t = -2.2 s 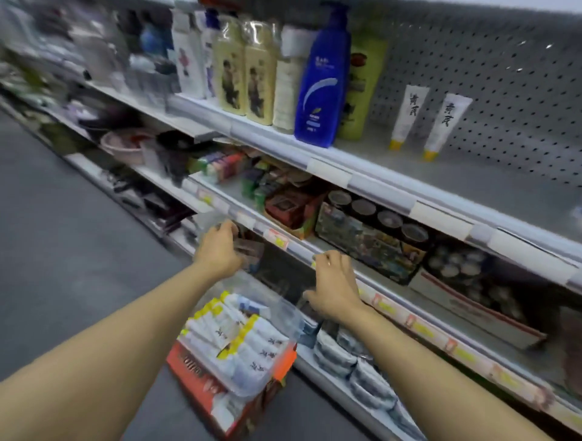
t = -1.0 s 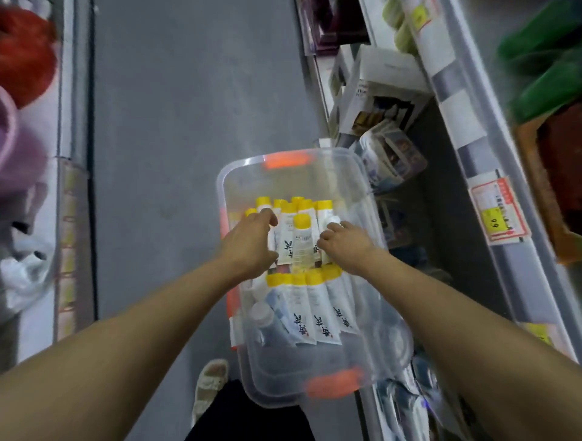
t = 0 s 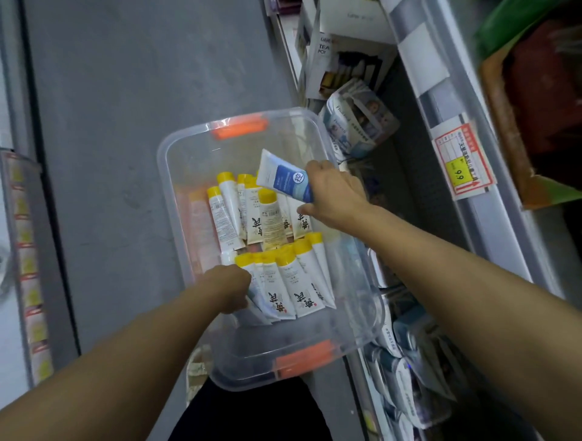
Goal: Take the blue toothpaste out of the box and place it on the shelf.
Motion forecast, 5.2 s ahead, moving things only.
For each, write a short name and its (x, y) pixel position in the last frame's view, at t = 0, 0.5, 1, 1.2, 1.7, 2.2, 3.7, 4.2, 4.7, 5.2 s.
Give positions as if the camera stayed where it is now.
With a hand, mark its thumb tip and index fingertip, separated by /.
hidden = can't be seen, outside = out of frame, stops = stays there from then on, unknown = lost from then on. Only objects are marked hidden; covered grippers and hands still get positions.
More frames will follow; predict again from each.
white tube with blue label: (288, 180) (320, 142) (401, 107) (569, 149) hidden hidden hidden hidden hidden hidden
white tube with blue label: (254, 310) (254, 212) (239, 137) (209, 151) hidden hidden hidden hidden hidden hidden
left hand: (243, 300)/(243, 288) (244, 223)/(229, 222) (256, 181)/(239, 154) (216, 198)/(231, 200) unknown
right hand: (297, 205)/(309, 172) (312, 161)/(336, 154) (399, 123)/(398, 140) (530, 162)/(511, 145) unknown

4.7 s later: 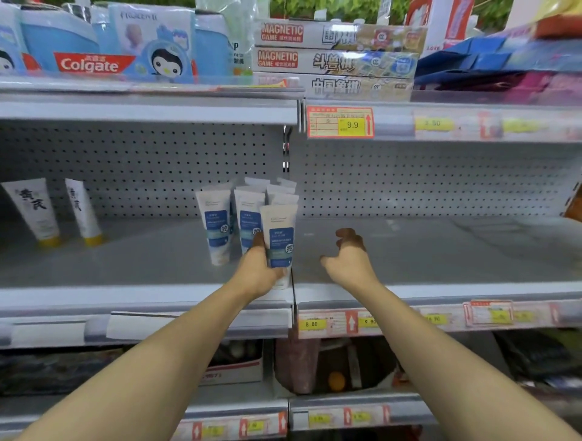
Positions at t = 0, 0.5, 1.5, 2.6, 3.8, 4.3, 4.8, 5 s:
left hand: (287, 266)/(275, 232) (219, 288)/(213, 253) outside outside outside outside outside outside
right hand: (323, 257)/(336, 233) (300, 279)/(320, 242) outside outside outside outside outside outside

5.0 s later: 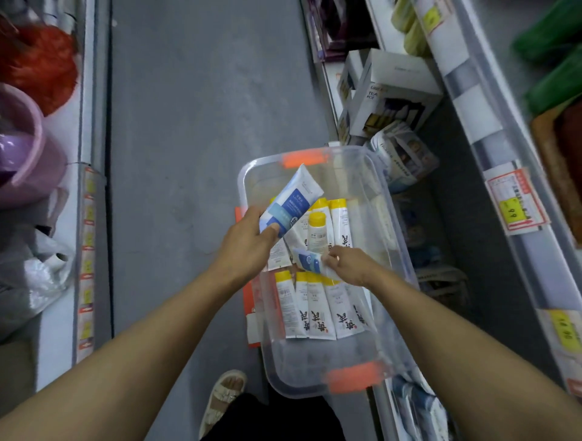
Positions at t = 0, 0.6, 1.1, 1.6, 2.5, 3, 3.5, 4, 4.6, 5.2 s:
white tube with blue label: (289, 207) (290, 208) (297, 176) hidden hidden hidden hidden hidden hidden hidden
white tube with blue label: (313, 262) (319, 255) (434, 219) hidden hidden hidden hidden hidden hidden hidden
left hand: (274, 219)/(273, 219) (279, 217)/(281, 213) (300, 221)/(295, 193) unknown
right hand: (324, 259)/(330, 259) (329, 259)/(335, 249) (403, 253)/(421, 206) unknown

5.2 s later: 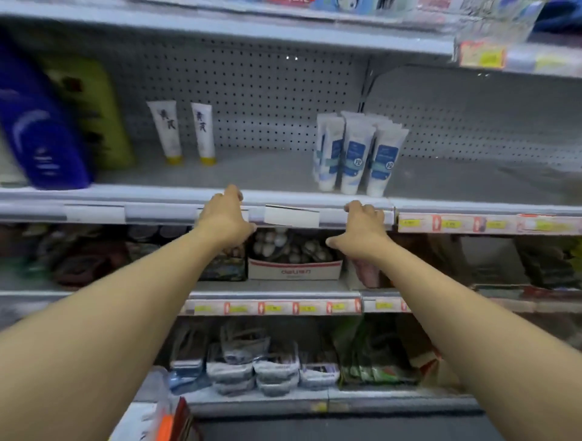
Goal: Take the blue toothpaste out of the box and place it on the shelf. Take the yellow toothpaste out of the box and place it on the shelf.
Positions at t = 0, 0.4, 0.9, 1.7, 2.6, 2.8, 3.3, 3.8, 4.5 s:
white tube with yellow cap: hidden hidden hidden (118, 413) (118, 413) (109, 410) (78, 412) outside outside
left hand: (254, 223)/(240, 196) (107, 283)/(78, 255) outside outside outside outside outside outside outside
right hand: (327, 237)/(347, 206) (219, 267)/(237, 229) (98, 351)/(116, 301) (77, 424)/(68, 397) (117, 439)/(99, 435) (100, 426)/(88, 418) (89, 410)/(77, 403) (19, 353)/(22, 352) outside

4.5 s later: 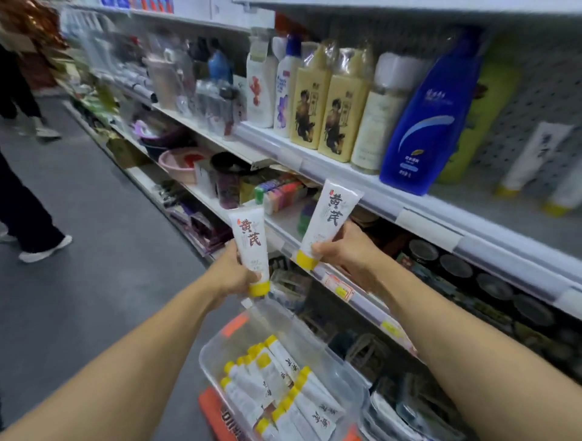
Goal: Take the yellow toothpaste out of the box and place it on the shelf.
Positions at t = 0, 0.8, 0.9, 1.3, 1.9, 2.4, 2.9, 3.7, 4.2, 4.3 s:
white tube with yellow cap: (252, 249) (481, 187) (510, 180) (549, 159) (547, 160) (550, 156) stops
white tube with yellow cap: (327, 223) outside outside outside outside stops
left hand: (257, 278)/(255, 243) (461, 225)/(466, 177) (486, 217)/(491, 171) (518, 191)/(514, 167) (525, 193)/(517, 164) (483, 192)/(476, 171) (343, 234)/(335, 208) (247, 368)/(240, 349) (271, 365)/(271, 343) (273, 367)/(270, 347)
right hand: (311, 253)/(313, 230) (577, 244)/outside outside outside (557, 198)/outside (546, 215)/outside (389, 259)/(407, 222) (311, 378)/(308, 346) (314, 382)/(306, 357) (314, 387)/(306, 362)

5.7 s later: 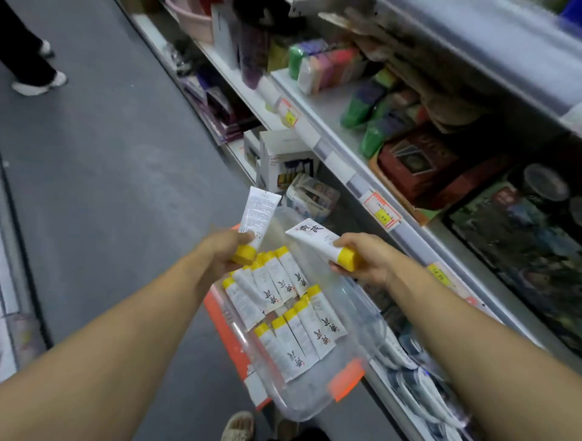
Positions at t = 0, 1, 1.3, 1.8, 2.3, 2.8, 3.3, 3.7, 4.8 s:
white tube with yellow cap: (256, 224) outside outside outside outside outside outside outside hidden
left hand: (253, 235)/(255, 237) outside/(528, 56) outside outside outside outside outside outside (277, 278)/(277, 239)
right hand: (330, 245)/(330, 244) outside outside outside outside outside outside outside (374, 303)/(392, 246)

